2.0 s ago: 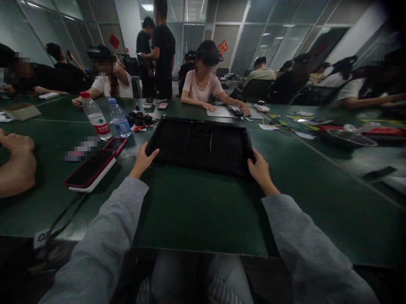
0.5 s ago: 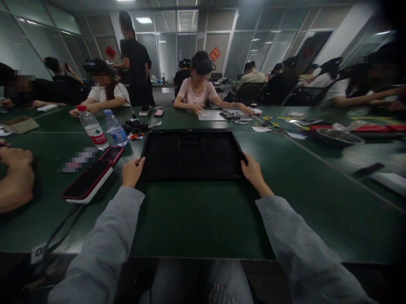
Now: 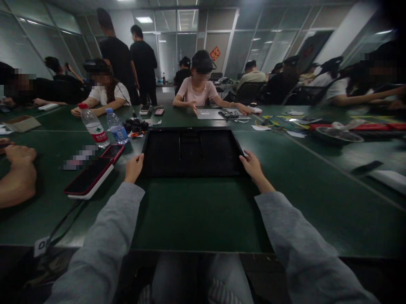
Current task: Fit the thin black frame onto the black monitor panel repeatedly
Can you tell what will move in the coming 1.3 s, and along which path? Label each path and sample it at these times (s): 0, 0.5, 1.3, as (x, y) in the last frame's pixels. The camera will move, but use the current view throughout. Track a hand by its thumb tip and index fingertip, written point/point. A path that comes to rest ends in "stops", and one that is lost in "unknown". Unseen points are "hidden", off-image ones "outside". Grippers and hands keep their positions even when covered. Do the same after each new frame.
left hand: (142, 155)/(144, 159) (157, 155)/(150, 146) (147, 152)/(144, 155)
right hand: (239, 154)/(240, 149) (230, 156)/(238, 143) (239, 160)/(238, 153)

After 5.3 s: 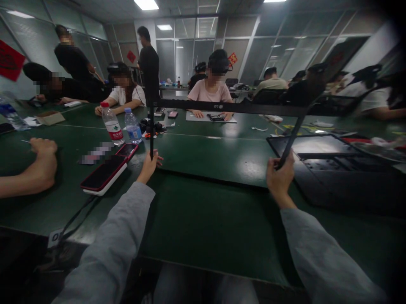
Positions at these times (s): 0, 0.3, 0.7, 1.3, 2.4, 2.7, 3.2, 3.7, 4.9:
thin black monitor frame: (217, 144) (205, 153) (205, 158) (204, 161) (205, 155) (207, 142) (204, 129) (216, 145) (211, 154)
black monitor panel: (336, 167) (336, 167) (336, 167) (336, 167) hidden hidden (267, 154) (213, 158) (213, 158)
left hand: (159, 152)/(157, 151) (155, 158)/(155, 158) (157, 162)/(155, 162) (157, 163)/(155, 162) (173, 169)/(166, 167) (171, 164)/(165, 163) (169, 157)/(161, 158) (173, 165)/(165, 161) unknown
right hand: (269, 161)/(287, 151) (254, 170)/(257, 162) unknown

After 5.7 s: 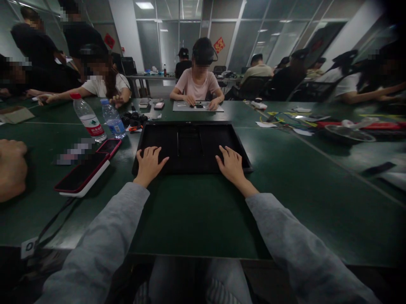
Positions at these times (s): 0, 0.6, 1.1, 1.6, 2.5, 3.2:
left hand: (166, 157)/(163, 148) (142, 153)/(138, 150) stops
right hand: (218, 156)/(220, 146) (241, 153)/(248, 145) (242, 155)/(240, 147) (244, 154)/(243, 145) (244, 154)/(244, 145) (241, 155)/(241, 146)

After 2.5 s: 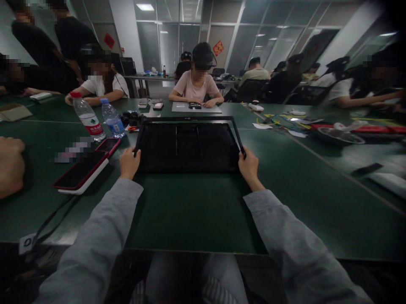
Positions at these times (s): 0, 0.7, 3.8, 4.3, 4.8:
thin black monitor frame: (189, 143) (188, 147) hidden (257, 120) (198, 132)
black monitor panel: (188, 148) (188, 148) (303, 148) stops

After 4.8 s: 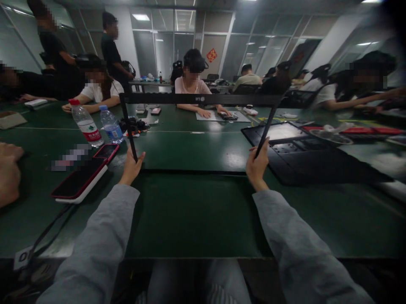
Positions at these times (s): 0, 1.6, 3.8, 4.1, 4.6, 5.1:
thin black monitor frame: (198, 137) (190, 157) (185, 110) (188, 117) (199, 145) (203, 148)
black monitor panel: (299, 152) (299, 152) (229, 144) (205, 149) (198, 152) (198, 152)
right hand: (256, 152)/(270, 139) (235, 160)/(235, 158) (236, 161)/(250, 154) (239, 166)/(243, 153) (271, 146)/(257, 150) (254, 157)/(256, 147)

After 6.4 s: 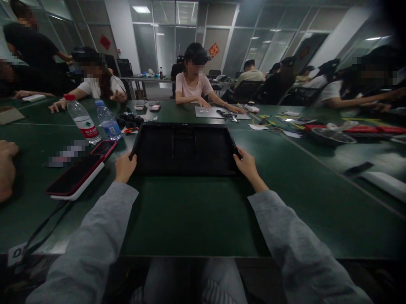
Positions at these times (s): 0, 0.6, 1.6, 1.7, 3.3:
thin black monitor frame: (185, 149) (186, 150) (183, 149) (184, 150) (190, 157)
black monitor panel: (185, 150) (185, 150) (184, 150) (184, 150) (190, 158)
left hand: (136, 156)/(136, 155) (136, 156)/(136, 156) (160, 159)/(156, 148) (152, 155)/(149, 147) (140, 152)/(133, 157)
right hand: (234, 155)/(235, 146) (235, 156)/(234, 147) (220, 154)/(227, 144) (222, 154)/(228, 143) (236, 156)/(237, 148)

